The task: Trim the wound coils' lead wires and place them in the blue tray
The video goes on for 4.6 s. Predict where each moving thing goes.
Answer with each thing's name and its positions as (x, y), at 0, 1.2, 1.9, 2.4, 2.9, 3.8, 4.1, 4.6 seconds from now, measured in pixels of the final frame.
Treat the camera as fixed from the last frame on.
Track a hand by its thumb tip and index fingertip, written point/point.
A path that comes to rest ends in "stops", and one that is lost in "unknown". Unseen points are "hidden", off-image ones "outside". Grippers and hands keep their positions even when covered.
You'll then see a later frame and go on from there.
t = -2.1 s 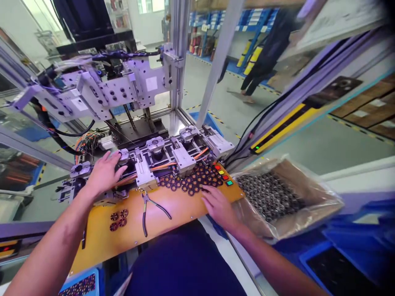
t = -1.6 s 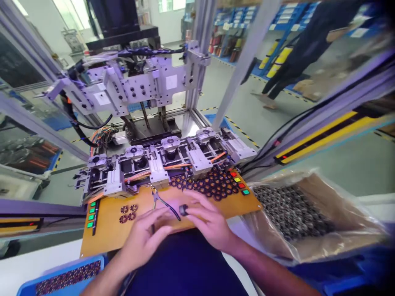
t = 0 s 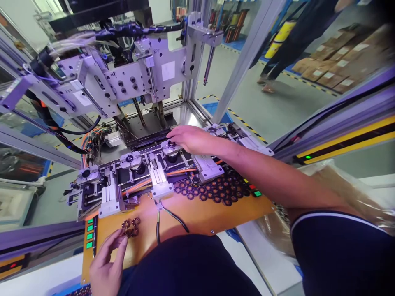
bare black stator core: (172, 145) hidden (173, 155) stops
bare black stator core: hidden (227, 195) (193, 240) (195, 184) (216, 126) (214, 130) (212, 135) hidden
left hand: (126, 241)/(121, 233) (182, 164)/(178, 144) (193, 247)/(196, 228) (161, 237)/(160, 221) (177, 159)/(176, 144) unknown
right hand: (177, 144)/(169, 146) (227, 206)/(220, 202) (203, 253)/(193, 249) (196, 185)/(189, 188) (218, 124)/(213, 128) (228, 129)/(210, 128) (227, 134)/(210, 132) (228, 139)/(212, 133)

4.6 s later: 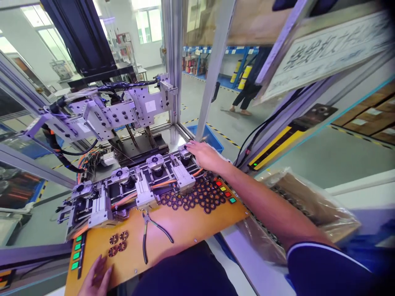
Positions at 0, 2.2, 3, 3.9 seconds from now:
red wire-wound coil: (113, 251) outside outside outside
left hand: (110, 266)/(104, 257) outside outside outside
right hand: (197, 154)/(186, 151) (221, 220)/(223, 211) outside outside

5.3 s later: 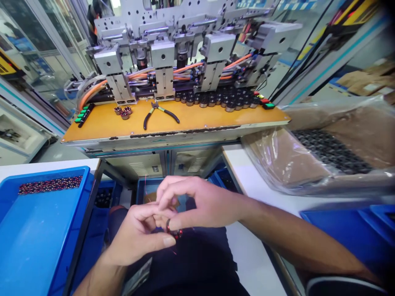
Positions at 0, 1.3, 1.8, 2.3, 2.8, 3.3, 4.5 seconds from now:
red wire-wound coil: (175, 232) (169, 228) (165, 234) (167, 232) (172, 221) (176, 226) (160, 227)
left hand: (175, 242)/(178, 220) (174, 254)/(173, 218) (164, 258)/(171, 226) (168, 257)/(173, 224) (175, 236)/(174, 212) (157, 253)/(158, 224) (153, 249)/(158, 225)
right hand: (169, 225)/(169, 215) (177, 222)/(184, 234) (184, 232)/(177, 225) (178, 236)/(177, 237) (184, 218)/(181, 224) (187, 217)/(184, 225) (173, 227)/(171, 230)

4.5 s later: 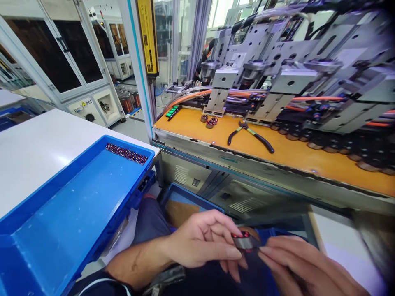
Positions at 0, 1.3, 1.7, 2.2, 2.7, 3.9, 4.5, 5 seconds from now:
green-and-black cutting pliers: (247, 132) (247, 132) (247, 132) (247, 132) (247, 132) (247, 132) (247, 132) (251, 113)
red wire-wound coil: (245, 241) (280, 260) (268, 234) (264, 229) (265, 230) (262, 233) (242, 229) (235, 213)
left hand: (239, 256)/(239, 237) (265, 247)/(275, 261) (271, 255)/(249, 236) (261, 245)/(254, 229) (248, 218)/(242, 213) (254, 243)/(272, 232) (236, 236)/(260, 234) unknown
right hand: (268, 252)/(258, 253) (314, 262)/(296, 263) (295, 240)/(294, 250) (281, 240)/(287, 260) (269, 244)/(258, 230) (294, 247)/(293, 260) (270, 234)/(272, 255) (226, 128)/(256, 111)

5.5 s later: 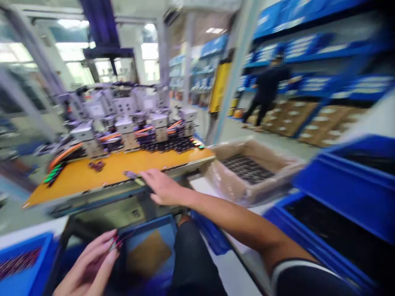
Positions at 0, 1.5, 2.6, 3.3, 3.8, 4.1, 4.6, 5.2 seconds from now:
green-and-black cutting pliers: (137, 178) (156, 273) (160, 276) (157, 275) (160, 275) (163, 268) (159, 274) (156, 277)
red wire-wound coil: (117, 243) (124, 256) (122, 259) (128, 261) (128, 260) (125, 257) (130, 261) (130, 264)
left hand: (117, 249)/(119, 240) (122, 266)/(123, 254) (121, 271)/(115, 260) (124, 272)/(123, 263) (125, 271)/(124, 260) (122, 270)/(115, 262) (125, 275)/(104, 268) (123, 279)/(107, 274)
right hand: (153, 198)/(139, 180) outside/(139, 261) outside/(151, 262) outside/(147, 262) outside/(143, 272) (162, 295)/(149, 262) outside/(150, 259) outside/(145, 265)

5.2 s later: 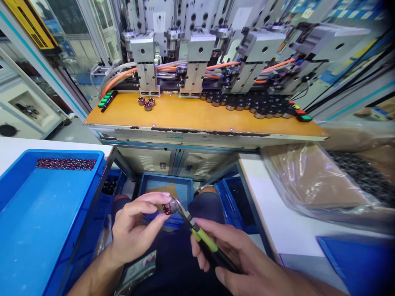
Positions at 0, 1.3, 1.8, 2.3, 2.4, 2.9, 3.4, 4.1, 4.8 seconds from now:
green-and-black cutting pliers: (197, 232) hidden hidden hidden (178, 109) (185, 98) (174, 97) (165, 105) (165, 105)
red wire-wound coil: (170, 207) (39, 214) (32, 183) (26, 177) (24, 169) (21, 171) (17, 174) stops
red wire-wound coil: (141, 101) (141, 101) (141, 101) (141, 101) (141, 101) (141, 101) (144, 126) (150, 189) (167, 206)
left hand: (163, 217)/(155, 212) (36, 211)/(38, 208) (35, 178)/(29, 179) (32, 170)/(25, 171) (34, 160)/(25, 158) (129, 100)/(126, 94) unknown

